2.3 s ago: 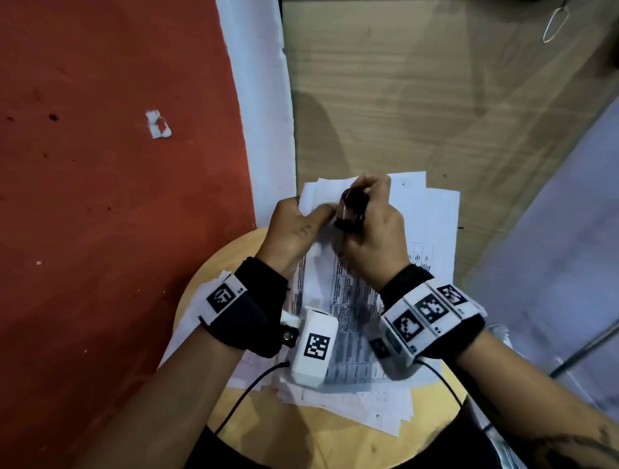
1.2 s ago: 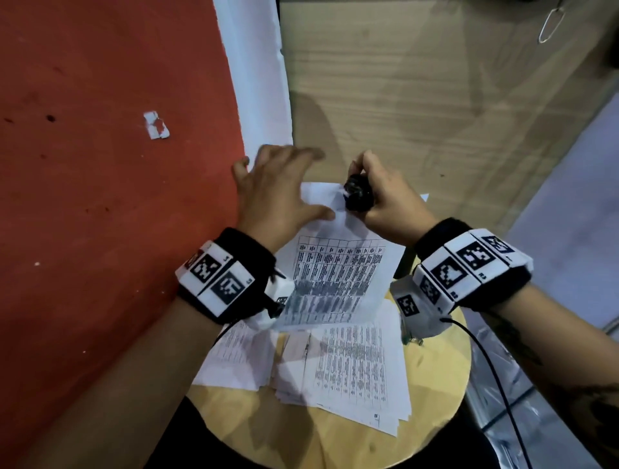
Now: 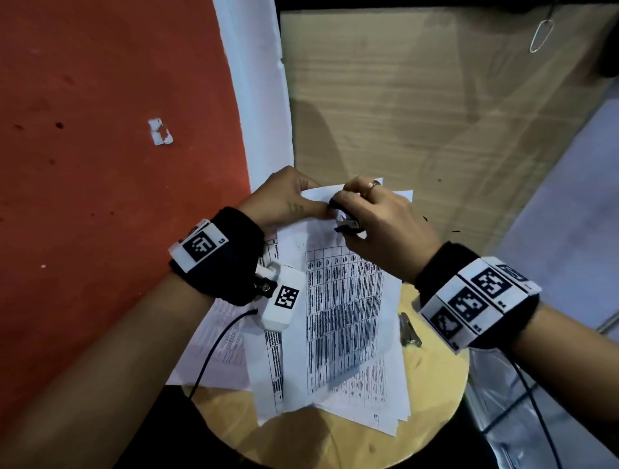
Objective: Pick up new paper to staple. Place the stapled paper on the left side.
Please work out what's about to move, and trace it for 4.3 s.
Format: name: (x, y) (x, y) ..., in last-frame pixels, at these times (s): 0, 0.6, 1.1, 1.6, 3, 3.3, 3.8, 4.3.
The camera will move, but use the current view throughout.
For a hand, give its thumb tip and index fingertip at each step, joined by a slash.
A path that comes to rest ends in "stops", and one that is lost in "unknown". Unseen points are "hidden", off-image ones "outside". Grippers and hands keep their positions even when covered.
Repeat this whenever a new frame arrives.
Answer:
small black stapler: (346, 217) (347, 220) (364, 216) (375, 207) (394, 201) (376, 213) (357, 342) (359, 368)
printed sheets with dark table: (334, 295) (331, 296) (331, 290) (344, 284) (335, 227) (315, 242) (225, 312) (225, 332)
left hand: (345, 215)/(326, 218) (332, 230)/(337, 218) (351, 231)/(347, 212) (347, 211)/(348, 207) (269, 180)/(266, 182) (284, 233)/(268, 218) (201, 305)/(197, 299) (213, 311)/(189, 309)
right hand: (349, 230)/(337, 208) (354, 228)/(344, 219) (350, 223)/(344, 204) (353, 215)/(355, 193) (398, 210)/(404, 193) (376, 211)/(376, 209) (352, 348)/(359, 341) (354, 370)/(355, 370)

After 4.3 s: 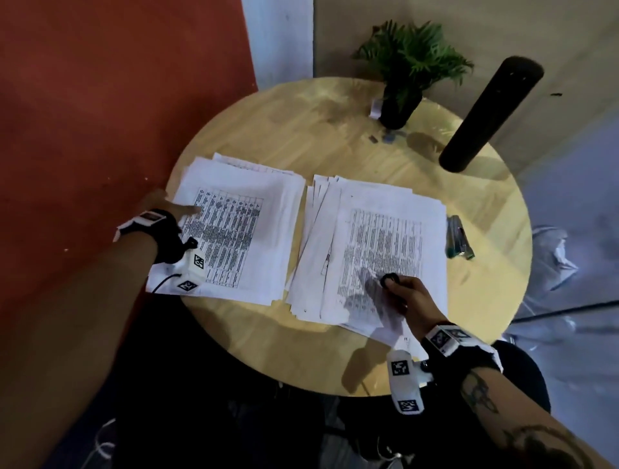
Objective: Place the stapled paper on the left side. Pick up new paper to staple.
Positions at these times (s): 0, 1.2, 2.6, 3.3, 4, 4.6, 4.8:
small black stapler: (390, 281) (395, 281) (487, 185) (457, 92) (500, 82) (505, 84) (520, 72)
printed sheets with text table: (382, 259) (386, 255) (402, 203) (400, 200) (404, 201) (400, 217) (397, 219)
left hand: (205, 207)/(174, 202) (354, 216)/(349, 214) (360, 151)/(355, 142) (440, 85)/(415, 61) (513, 35)/(455, 43) (528, 51)/(474, 29) (471, 75)/(471, 14)
right hand: (384, 284)/(383, 282) (386, 284)/(397, 281) (515, 208)/(486, 170) (445, 117)/(450, 40) (480, 109)/(478, 21) (500, 93)/(485, 34) (495, 84)/(491, 23)

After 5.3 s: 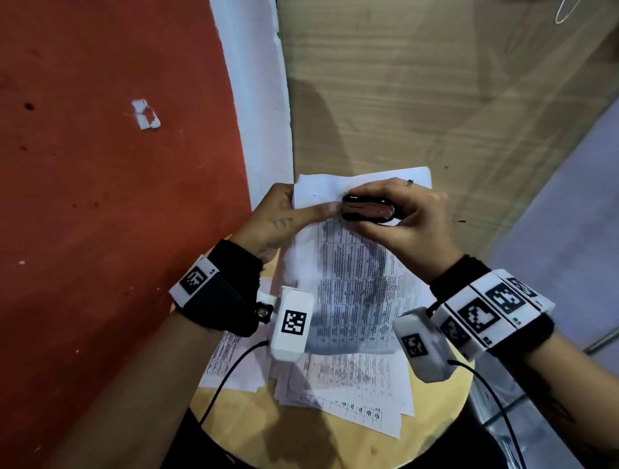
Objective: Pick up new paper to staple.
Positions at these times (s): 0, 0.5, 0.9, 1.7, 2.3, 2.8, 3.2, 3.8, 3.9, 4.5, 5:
small black stapler: (368, 209) (384, 217) (372, 210) (380, 228) (370, 219) (371, 222) (366, 222) (372, 225) (375, 222) (386, 215) (402, 246)
printed sheets with text table: (356, 269) (333, 232) (329, 250) (342, 267) (353, 294) (351, 296) (345, 301) (341, 299) (346, 295) (355, 280) (330, 266)
left hand: (340, 209)/(344, 193) (314, 189)/(304, 189) (324, 196)/(309, 192) (356, 219)/(337, 208) (357, 224)/(339, 226) (361, 223)/(342, 223) (357, 227)/(348, 221) (351, 226)/(355, 221) (351, 224)/(357, 220) (368, 210)/(356, 215) (332, 206)/(322, 209)
right hand: (344, 218)/(349, 193) (366, 221)/(372, 206) (357, 233)/(355, 199) (367, 257)/(354, 222) (367, 231)/(357, 198) (364, 231)/(357, 206) (363, 235)/(355, 206) (358, 229)/(354, 208) (360, 227)/(355, 203) (362, 225)/(367, 203) (378, 256)/(389, 232)

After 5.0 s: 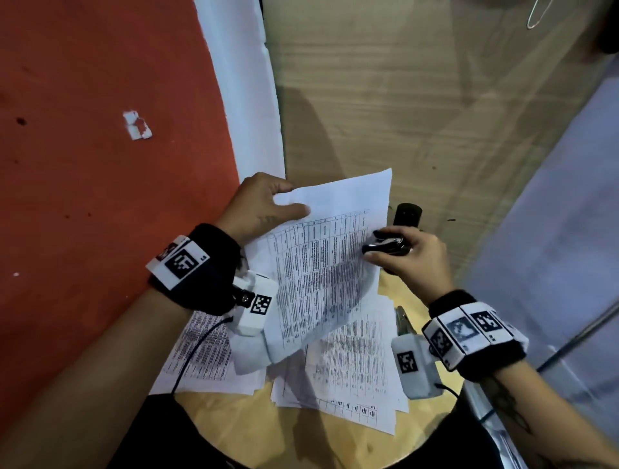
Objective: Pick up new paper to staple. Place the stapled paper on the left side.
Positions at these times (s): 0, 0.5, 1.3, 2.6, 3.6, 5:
small black stapler: (387, 245) (375, 243) (383, 279) (359, 354) (365, 345) (438, 242)
printed sheets with text table: (317, 266) (317, 270) (239, 266) (221, 346) stops
printed sheets with light table: (350, 358) (350, 358) (350, 358) (350, 358) (348, 337) (359, 266)
left hand: (317, 208)/(308, 211) (301, 216)/(298, 210) (205, 248)/(197, 237) (331, 317)/(318, 326) (317, 311)/(310, 307) (318, 225)/(312, 208)
right hand: (364, 255)/(374, 232) (377, 267)/(361, 235) (378, 277)/(380, 275) (355, 353)/(355, 351) (360, 348)/(362, 340) (443, 262)/(441, 224)

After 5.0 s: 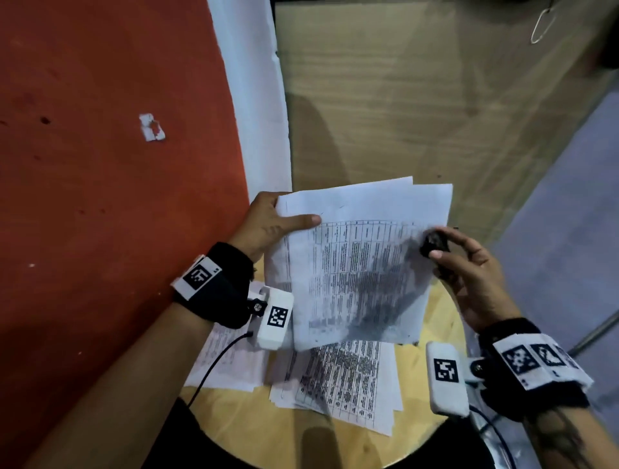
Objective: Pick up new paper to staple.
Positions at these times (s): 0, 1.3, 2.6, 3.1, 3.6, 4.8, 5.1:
small black stapler: (435, 244) (339, 224) (365, 213) (365, 228) (350, 225) (346, 227) (340, 227)
printed sheets with light table: (360, 266) (323, 300) (337, 275) (305, 259) (319, 276) (307, 305) (302, 320)
left hand: (322, 225)/(316, 209) (333, 213)/(325, 197) (319, 215)/(318, 197) (305, 212)/(298, 199) (319, 222)/(307, 178) (335, 231)/(328, 222) (335, 229)/(322, 223)
right hand: (439, 262)/(439, 227) (340, 231)/(323, 206) (347, 221)/(346, 199) (346, 244)/(348, 214) (335, 248)/(327, 214) (346, 233)/(330, 211) (345, 231)/(329, 217)

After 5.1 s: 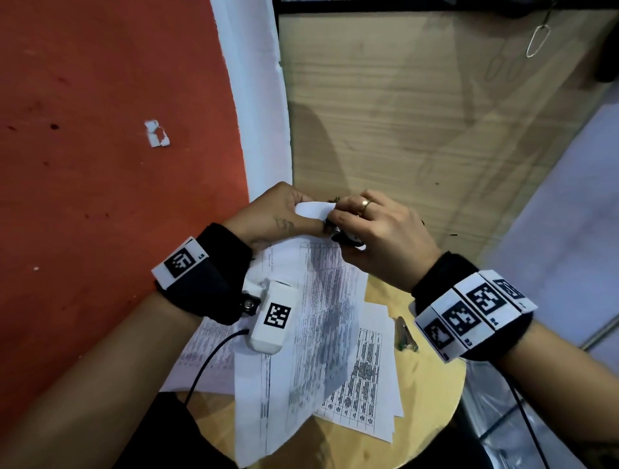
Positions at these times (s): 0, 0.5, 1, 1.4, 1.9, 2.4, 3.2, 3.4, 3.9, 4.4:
small black stapler: (343, 233) (354, 230) (369, 224) (371, 227) (368, 230) (375, 231) (372, 270) (358, 267) (363, 241) (329, 272)
printed sheets with light table: (305, 324) (323, 303) (346, 289) (345, 298) (343, 327) (355, 295) (307, 283) (303, 280) (306, 263) (287, 283)
left hand: (339, 236)/(325, 230) (337, 232)/(334, 227) (342, 221)/(346, 218) (343, 226)/(351, 222) (345, 226)/(353, 229) (356, 222)/(357, 225) (314, 230)/(316, 227) (299, 219)/(300, 225) (256, 221)/(237, 212) (240, 254)/(243, 250)
right hand: (348, 237)/(332, 224) (344, 233)/(336, 219) (348, 231)/(351, 210) (351, 235)/(351, 215) (354, 233)/(350, 219) (353, 239)/(356, 216) (364, 287)/(362, 260) (375, 283)/(354, 257) (379, 257)/(362, 234) (326, 278)/(330, 266)

